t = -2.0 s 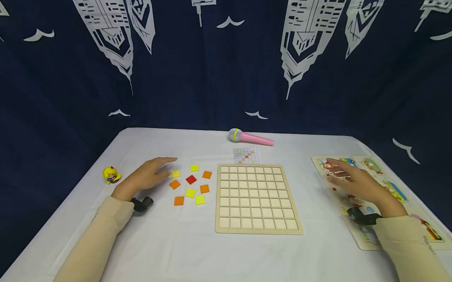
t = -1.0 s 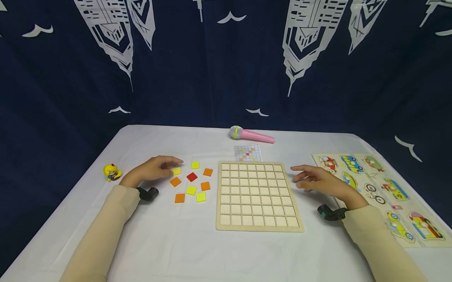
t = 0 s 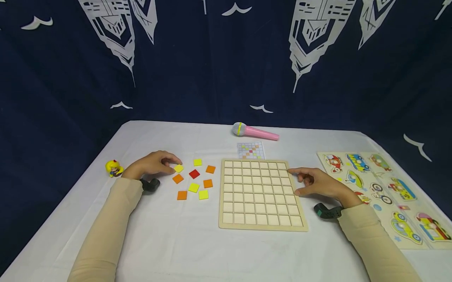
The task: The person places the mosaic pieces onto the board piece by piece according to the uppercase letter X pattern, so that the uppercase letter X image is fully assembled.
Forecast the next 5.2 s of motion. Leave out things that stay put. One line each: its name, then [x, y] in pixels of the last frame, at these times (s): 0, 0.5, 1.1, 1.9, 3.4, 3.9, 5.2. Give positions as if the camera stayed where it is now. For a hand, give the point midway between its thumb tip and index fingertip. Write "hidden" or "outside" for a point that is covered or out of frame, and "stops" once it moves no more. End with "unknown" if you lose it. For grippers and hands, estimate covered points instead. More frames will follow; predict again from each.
yellow square mosaic tile: [179, 168] [180, 164] [191, 160] [215, 163] [239, 169] stops
left hand: [182, 169] [183, 166] [193, 162] [218, 164] [241, 171] [240, 172] [214, 164]

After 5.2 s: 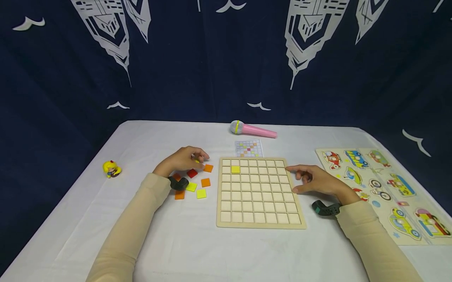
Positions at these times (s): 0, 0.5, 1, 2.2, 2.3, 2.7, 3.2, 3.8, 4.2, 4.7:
orange square mosaic tile: [208, 168] [208, 168] [209, 165] [234, 162] [237, 162] [250, 165] [262, 163] [271, 168] stops
left hand: [211, 164] [210, 170] [211, 167] [235, 163] [238, 163] [251, 165] [264, 163] [274, 169] stops

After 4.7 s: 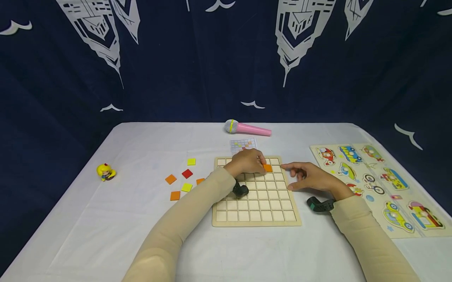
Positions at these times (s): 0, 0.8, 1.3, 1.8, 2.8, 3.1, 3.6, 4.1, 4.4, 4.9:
yellow square mosaic tile: [186, 187] [186, 187] [186, 187] [186, 187] [186, 187] [188, 188] [188, 185] [201, 178] [208, 175] [222, 174]
left hand: [269, 170] [257, 159] [237, 163] [218, 169] [189, 188] [189, 189] [190, 187] [202, 180] [210, 178] [223, 177]

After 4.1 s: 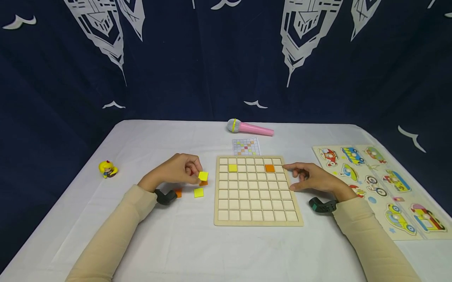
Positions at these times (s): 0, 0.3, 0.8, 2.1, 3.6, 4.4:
yellow square mosaic tile: [203, 176] [211, 174] [224, 173] [243, 175] stops
left hand: [204, 179] [213, 177] [225, 176] [244, 177] [218, 168] [205, 180]

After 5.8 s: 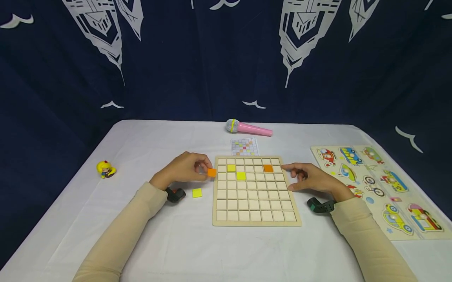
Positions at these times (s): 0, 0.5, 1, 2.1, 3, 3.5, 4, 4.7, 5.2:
orange square mosaic tile: [212, 172] [219, 170] [231, 171] [255, 174] [260, 176] stops
left hand: [213, 174] [220, 172] [232, 172] [257, 174] [263, 177] [261, 176] [249, 169] [218, 160] [196, 162]

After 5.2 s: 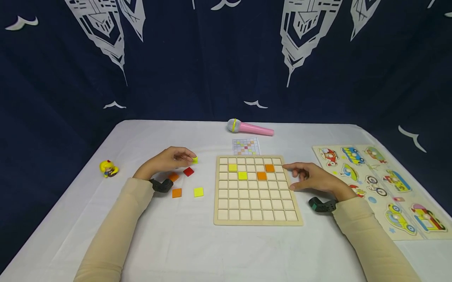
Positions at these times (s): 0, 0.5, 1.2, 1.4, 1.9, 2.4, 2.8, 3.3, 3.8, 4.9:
red square mosaic tile: [189, 172] [189, 172] [190, 170] [193, 167] [204, 163] [220, 171] [228, 173] [241, 177] [250, 182] [253, 184]
left hand: [197, 161] [192, 171] [192, 172] [194, 170] [206, 165] [220, 173] [228, 176] [242, 179] [251, 183] [253, 185]

